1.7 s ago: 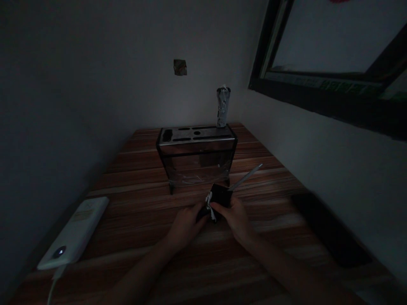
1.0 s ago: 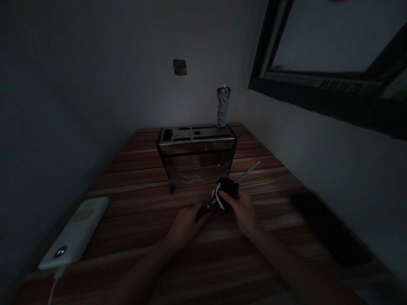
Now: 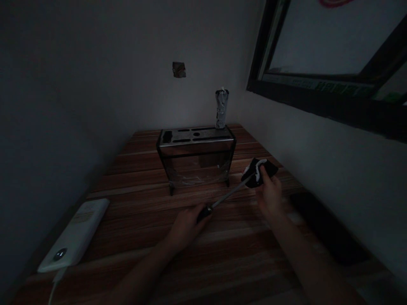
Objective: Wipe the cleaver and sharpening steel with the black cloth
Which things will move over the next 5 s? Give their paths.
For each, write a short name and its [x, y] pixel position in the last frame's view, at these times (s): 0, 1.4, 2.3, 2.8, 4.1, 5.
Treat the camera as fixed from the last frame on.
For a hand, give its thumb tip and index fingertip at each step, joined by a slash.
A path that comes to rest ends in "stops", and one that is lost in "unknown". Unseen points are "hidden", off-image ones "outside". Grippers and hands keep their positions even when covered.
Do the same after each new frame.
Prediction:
black cloth with white trim: [259, 172] [218, 201] [237, 184] [260, 171] [219, 200] [226, 192]
right hand: [261, 166]/[261, 165] [211, 205]/[212, 197] [234, 181]/[235, 176] [261, 167]/[262, 164] [212, 204]/[215, 194] [221, 192]/[223, 185]

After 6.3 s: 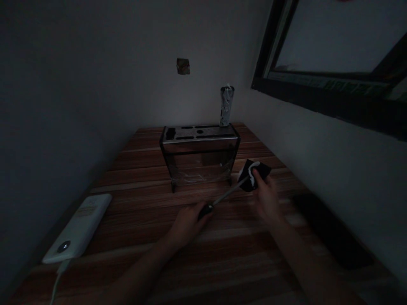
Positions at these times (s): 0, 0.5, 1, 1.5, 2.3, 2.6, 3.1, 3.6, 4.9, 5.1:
black cloth with white trim: [253, 175] [222, 197] [221, 198] [227, 190] [263, 170] [256, 172] [232, 188] [221, 199] [257, 174] [264, 172]
right hand: [253, 170]/[254, 168] [215, 200]/[218, 189] [213, 201]/[218, 191] [223, 191]/[225, 185] [262, 166]/[265, 163] [254, 169]/[256, 166] [226, 189]/[229, 181] [213, 202]/[217, 191] [256, 168]/[257, 166] [264, 166]/[266, 164]

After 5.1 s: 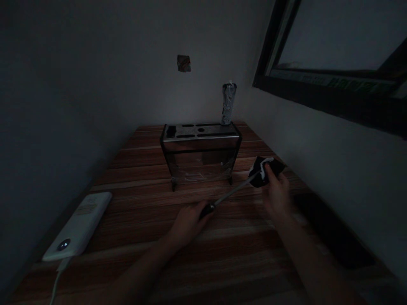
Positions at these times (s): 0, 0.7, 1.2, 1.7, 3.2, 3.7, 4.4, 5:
black cloth with white trim: [266, 171] [243, 182] [222, 198] [222, 197] [262, 171] [232, 188] [219, 199] [227, 193]
right hand: [266, 165]/[268, 163] [240, 178]/[241, 173] [214, 201]/[218, 191] [215, 199]/[219, 191] [263, 166]/[263, 165] [228, 186]/[229, 181] [216, 197]/[216, 191] [223, 190]/[223, 186]

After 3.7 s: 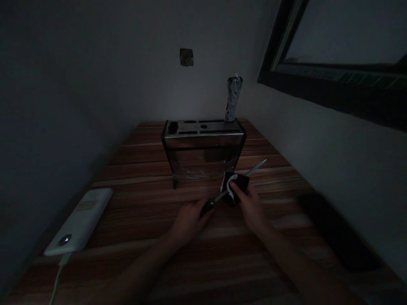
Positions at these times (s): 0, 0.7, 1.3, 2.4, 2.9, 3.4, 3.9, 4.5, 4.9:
black cloth with white trim: [235, 186] [222, 197] [229, 192] [257, 173] [223, 198] [223, 199] [231, 190] [263, 172] [269, 170]
right hand: [231, 185]/[231, 179] [218, 196]/[218, 190] [225, 189]/[226, 184] [257, 168]/[255, 167] [216, 199]/[219, 189] [216, 199]/[219, 190] [226, 189]/[227, 182] [262, 166]/[265, 163] [269, 165]/[269, 164]

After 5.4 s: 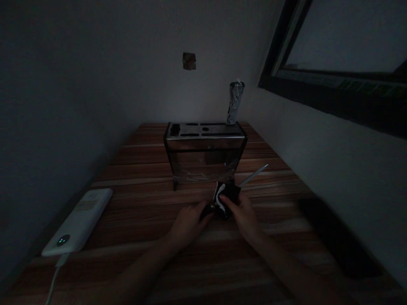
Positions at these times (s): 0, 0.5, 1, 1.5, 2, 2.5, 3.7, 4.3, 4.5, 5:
black cloth with white trim: [226, 197] [223, 201] [229, 194] [240, 186] [263, 175] [270, 172] [223, 201] [230, 194] [239, 186] [264, 175]
right hand: [222, 195]/[224, 188] [217, 202]/[219, 193] [224, 194]/[226, 187] [238, 183]/[238, 178] [263, 170]/[265, 167] [271, 168]/[272, 166] [216, 201]/[218, 194] [226, 191]/[227, 186] [237, 183]/[236, 179] [265, 169]/[265, 167]

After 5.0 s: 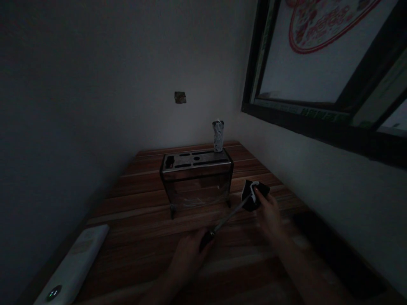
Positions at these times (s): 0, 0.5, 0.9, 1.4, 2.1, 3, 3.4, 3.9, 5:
sharpening steel with black handle: [228, 217] [230, 218] [229, 217] [214, 208] [135, 125] [151, 113] [168, 111] [178, 110] [196, 152]
black cloth with white trim: [255, 194] [275, 188] [261, 190] [242, 204] [225, 215] [225, 218] stops
left hand: [210, 242]/[211, 236] [208, 244]/[212, 235] [208, 242]/[212, 235] [187, 235]/[194, 222] [88, 114]/[92, 113] [120, 83]/[116, 83] [143, 78]/[139, 76] [164, 75]/[159, 77] [189, 133]/[194, 132]
right hand: [254, 189]/[255, 187] [275, 184]/[276, 182] [264, 187]/[261, 185] [246, 195]/[241, 191] [227, 207]/[224, 202] [227, 209]/[224, 202] [227, 210]/[223, 203] stops

